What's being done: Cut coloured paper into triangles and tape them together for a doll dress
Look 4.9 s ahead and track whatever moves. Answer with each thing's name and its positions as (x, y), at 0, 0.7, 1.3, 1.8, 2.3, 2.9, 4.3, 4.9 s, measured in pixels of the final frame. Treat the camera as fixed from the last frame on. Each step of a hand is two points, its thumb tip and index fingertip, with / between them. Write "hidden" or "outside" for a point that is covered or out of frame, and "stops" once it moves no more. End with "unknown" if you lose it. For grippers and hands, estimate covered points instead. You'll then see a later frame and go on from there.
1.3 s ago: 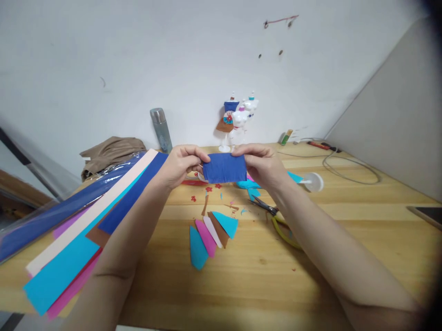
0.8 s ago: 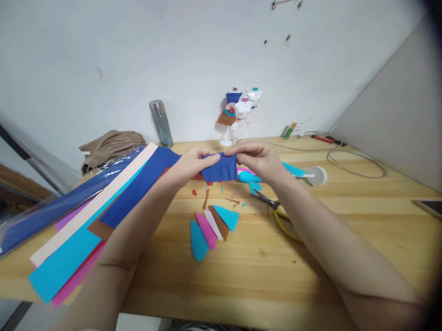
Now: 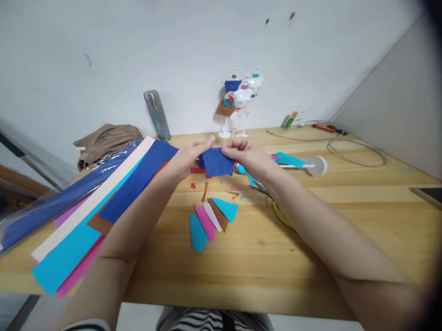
folded dark blue paper piece: (217, 162) (217, 156) (215, 154) (215, 152) (217, 149) (217, 154) (213, 146) (216, 152)
left hand: (222, 140)/(212, 156) (216, 133)/(209, 152) (217, 147)/(209, 149) (215, 147)/(208, 149) (208, 147)/(206, 151) (213, 143)/(213, 141) (216, 139)/(208, 148) (223, 150)/(211, 154)

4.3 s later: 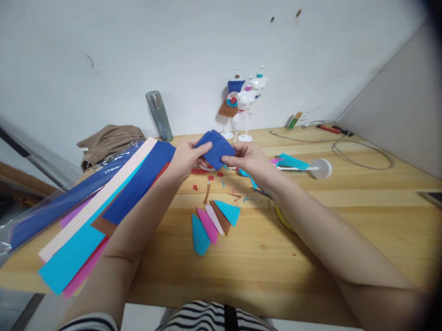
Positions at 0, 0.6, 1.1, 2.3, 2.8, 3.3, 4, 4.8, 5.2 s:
folded dark blue paper piece: (216, 149) (219, 155) (222, 159) (216, 153) (216, 163) (219, 153) (213, 149) (215, 149) (224, 141)
left hand: (219, 141)/(211, 150) (226, 154)/(214, 156) (228, 157)/(214, 165) (219, 144)/(213, 155) (224, 144)/(210, 159) (212, 142)/(211, 155) (205, 137)/(206, 146) (209, 138)/(204, 153) unknown
right hand: (215, 160)/(222, 158) (218, 152)/(226, 155) (219, 149)/(229, 155) (216, 161)/(223, 159) (216, 165)/(225, 167) (223, 154)/(226, 151) (223, 152)/(219, 141) (219, 155)/(224, 157) (222, 145)/(231, 150)

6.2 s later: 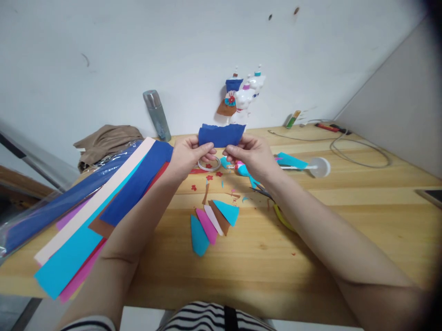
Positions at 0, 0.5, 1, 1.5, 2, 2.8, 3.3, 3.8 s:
folded dark blue paper piece: (221, 135) (219, 131) (220, 132) (220, 136) (221, 139) (220, 140) (216, 141) (215, 142)
left hand: (221, 142)/(211, 149) (222, 145)/(215, 145) (220, 137)/(213, 145) (220, 145)/(214, 145) (222, 146)/(216, 146) (226, 146)/(209, 125) (225, 143)/(201, 120) (223, 149)/(205, 125)
right hand: (218, 151)/(226, 148) (220, 150)/(232, 145) (222, 145)/(235, 149) (222, 143)/(236, 148) (221, 145)/(235, 147) (219, 147)/(233, 143) (217, 150)/(224, 130) (217, 151)/(223, 144)

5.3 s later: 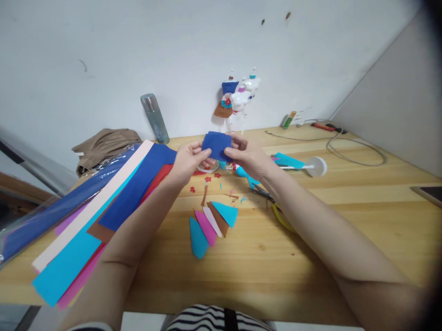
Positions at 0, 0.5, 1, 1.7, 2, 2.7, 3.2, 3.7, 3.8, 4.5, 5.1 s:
folded dark blue paper piece: (217, 146) (218, 148) (212, 149) (211, 153) (208, 159) (206, 161) (201, 157) (206, 160) (207, 160) (208, 161) (210, 162)
scissors with red and yellow handles: (274, 205) (274, 205) (274, 205) (274, 205) (267, 191) (256, 170) (235, 163) stops
left hand: (218, 149)/(212, 148) (220, 150)/(215, 157) (214, 147)/(210, 149) (214, 148)/(210, 154) (209, 157)/(197, 165) (207, 154)/(205, 157) (200, 152)/(199, 154) (206, 154)/(201, 159) (206, 154)/(201, 159) (207, 154)/(207, 158) (210, 156)/(207, 159)
right hand: (219, 151)/(221, 140) (217, 151)/(227, 150) (212, 162)/(222, 161) (260, 151)/(266, 153) unknown

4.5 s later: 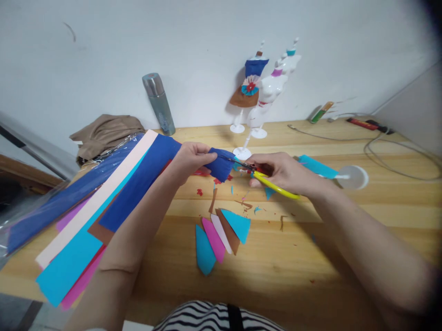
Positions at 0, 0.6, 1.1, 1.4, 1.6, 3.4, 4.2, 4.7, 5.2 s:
folded dark blue paper piece: (221, 165) (224, 166) (227, 171) (226, 172) (226, 172) (230, 170) (245, 191) (234, 161) (241, 159)
scissors with red and yellow handles: (260, 175) (260, 175) (257, 176) (257, 175) (256, 176) (272, 206) stops
small dark blue paper offcut: hidden hidden hidden hidden hidden (229, 151) (255, 174) (247, 197) (247, 197)
left hand: (221, 156)/(220, 161) (224, 160)/(220, 162) (225, 165)/(221, 168) unknown

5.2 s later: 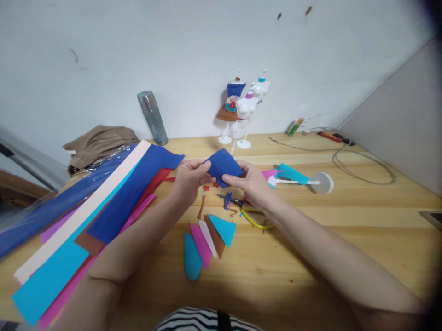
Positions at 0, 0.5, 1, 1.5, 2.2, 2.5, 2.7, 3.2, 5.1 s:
folded dark blue paper piece: (223, 167) (225, 168) (223, 167) (221, 165) (221, 169) (224, 187) (226, 177) (223, 175) (207, 167)
left hand: (218, 160)/(213, 167) (224, 166)/(219, 170) (227, 169)/(215, 175) (224, 166)/(215, 175) (221, 179)/(211, 182) (220, 192)/(216, 191) (226, 183)/(218, 182) (224, 173)/(215, 174) (205, 162)/(206, 164)
right hand: (217, 176)/(222, 171) (221, 173)/(236, 174) (226, 167)/(237, 171) (224, 169)/(235, 170) (227, 170)/(228, 163) (219, 183)/(223, 178) (222, 174)/(227, 174) (224, 169)/(235, 171) unknown

